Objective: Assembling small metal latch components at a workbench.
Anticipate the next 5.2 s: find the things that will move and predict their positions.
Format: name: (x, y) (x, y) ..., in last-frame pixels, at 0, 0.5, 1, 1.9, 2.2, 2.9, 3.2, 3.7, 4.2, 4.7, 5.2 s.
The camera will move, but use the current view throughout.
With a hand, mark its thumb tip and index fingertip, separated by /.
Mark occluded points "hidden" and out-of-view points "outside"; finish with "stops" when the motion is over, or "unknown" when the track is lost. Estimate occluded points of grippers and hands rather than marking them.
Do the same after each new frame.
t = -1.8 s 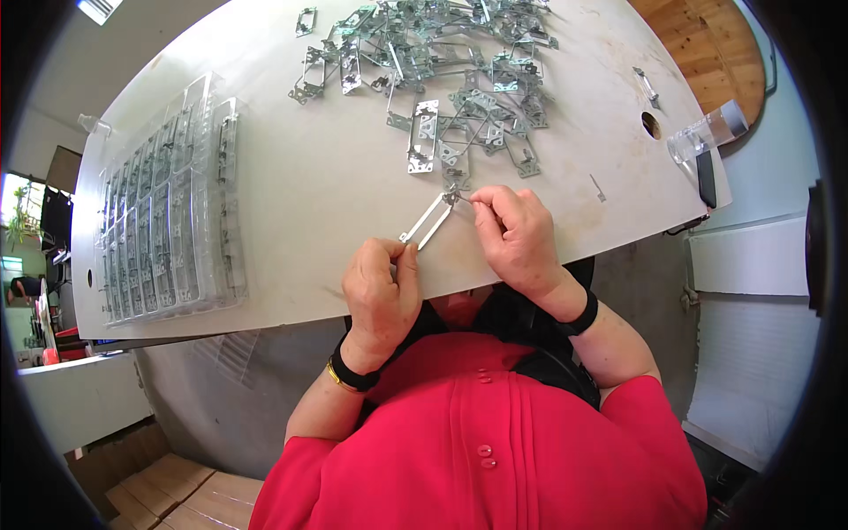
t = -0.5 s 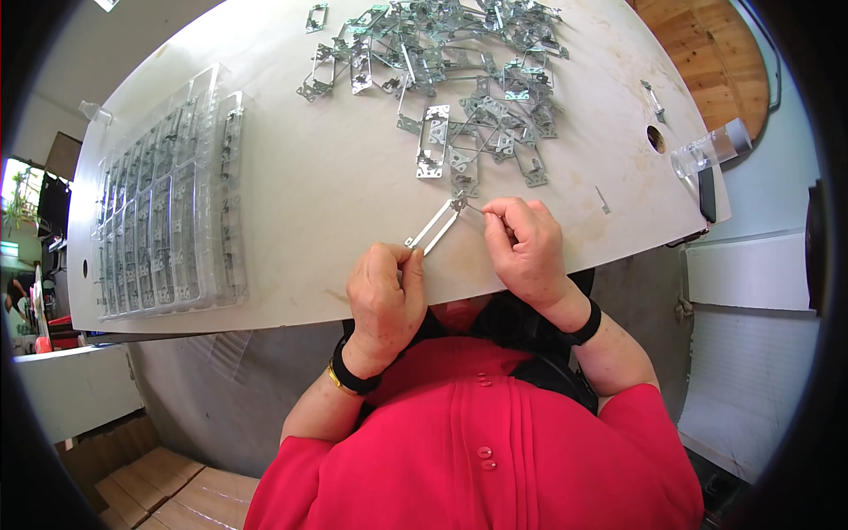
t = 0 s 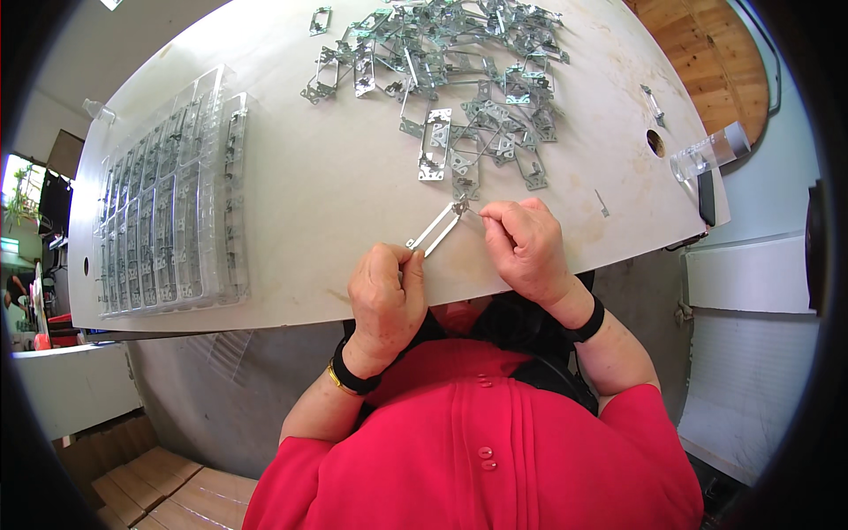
rectangular metal latch frame: (437, 229) (437, 229) (437, 229) (438, 227) (409, 229) (389, 221) (390, 221) (378, 225) (376, 224) (392, 265) (156, 333)
thin metal pin tool: (476, 213) (474, 210) (474, 211) (483, 209) (485, 207) (486, 204) (486, 206) (485, 205) (491, 205) (503, 205) (507, 203)
right hand: (488, 219)/(486, 216) (487, 216)/(486, 215) (487, 216)/(486, 215) (501, 214)/(499, 215) (501, 212)/(499, 212) (503, 212)/(501, 209) (503, 212)/(500, 208) (502, 211)/(500, 209) (508, 211)/(506, 209) (521, 209)/(517, 209) (522, 212)/(518, 210)

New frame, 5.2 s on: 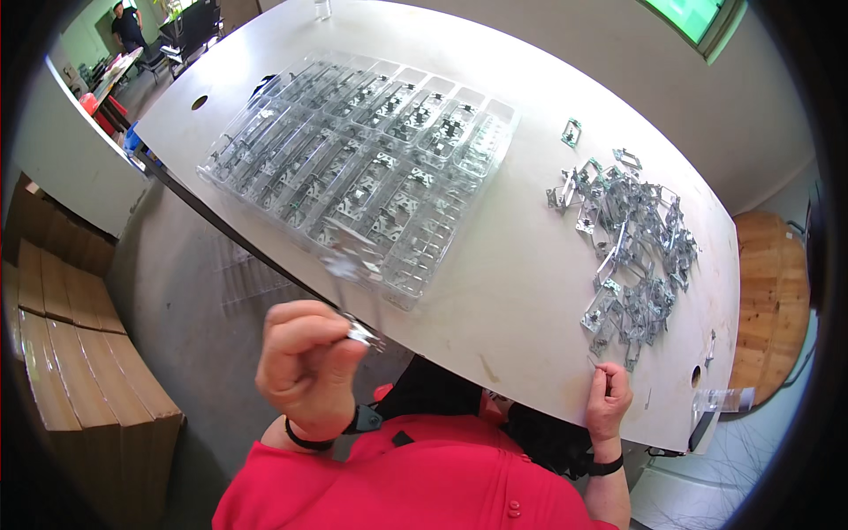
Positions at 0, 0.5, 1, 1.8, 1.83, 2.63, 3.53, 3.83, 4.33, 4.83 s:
rectangular metal latch frame: (356, 294) (426, 242) (435, 225) (435, 235) stops
rectangular metal latch frame: (602, 305) (602, 305) (602, 305) (602, 305) (602, 305) (602, 305) (595, 297) (602, 304) (566, 350) (551, 347)
left hand: (364, 343)/(336, 325) (418, 276)/(410, 264) (424, 260)/(423, 244) (392, 260)/(405, 241) (388, 262)/(404, 240) (368, 269)/(401, 244) (577, 300)/(579, 291) (585, 313)/(586, 308) (553, 354)/(565, 331) (515, 381)/(541, 340)

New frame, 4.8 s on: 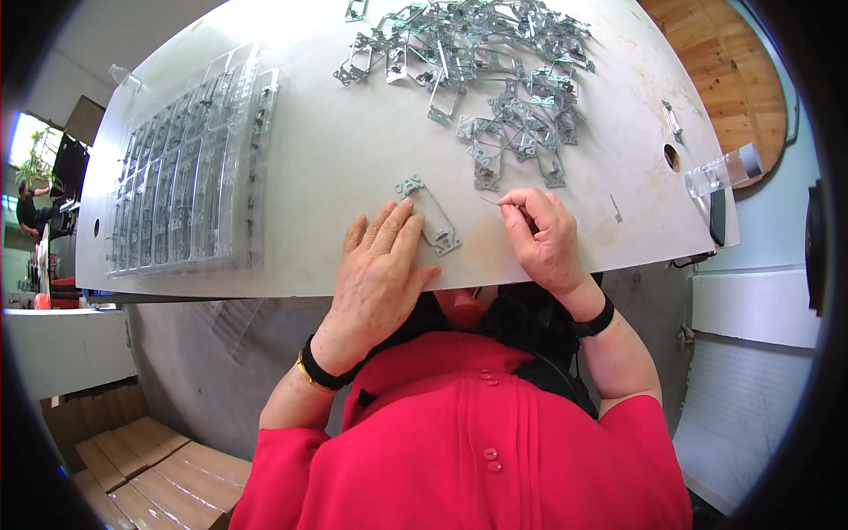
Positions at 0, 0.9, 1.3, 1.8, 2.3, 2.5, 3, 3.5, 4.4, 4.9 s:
thin metal pin tool: (492, 201) hidden hidden hidden hidden hidden (503, 194) (496, 198) (480, 206) (474, 213)
rectangular metal latch frame: (428, 215) (440, 253) (423, 258) (438, 238) (451, 209) (415, 220) (448, 240) (448, 243) (440, 225) (437, 223)
left hand: (425, 270)/(416, 214) (432, 297)/(425, 246) (406, 280)/(408, 250) (415, 246)/(418, 234) (420, 218)/(414, 198) (389, 219)/(376, 199) (414, 256)/(400, 228) (417, 246)/(413, 238) (414, 234)/(405, 237) (410, 235)/(406, 226)
right hand: (507, 209)/(507, 207) (489, 212)/(491, 208) (465, 199)/(470, 196) (453, 180)/(459, 179) (466, 170)/(470, 171) (450, 182)/(454, 183) (513, 200)/(512, 202) (508, 206)/(509, 203) (492, 211)/(491, 207) (483, 221)/(480, 212)

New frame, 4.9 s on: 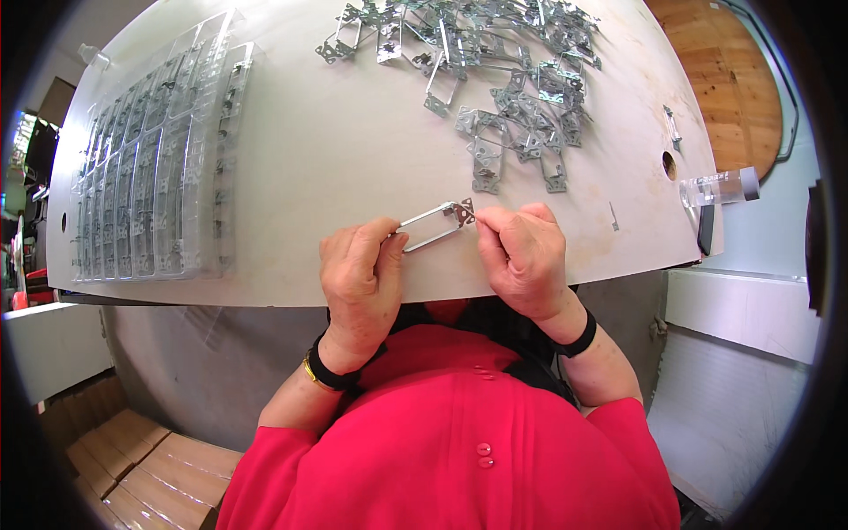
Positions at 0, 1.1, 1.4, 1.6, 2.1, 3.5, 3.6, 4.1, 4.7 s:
right hand: (480, 223)/(481, 217) (486, 227)/(486, 217) (487, 225)/(488, 215) (483, 227)/(484, 217) (488, 227)/(489, 220) (499, 226)/(500, 225) stops

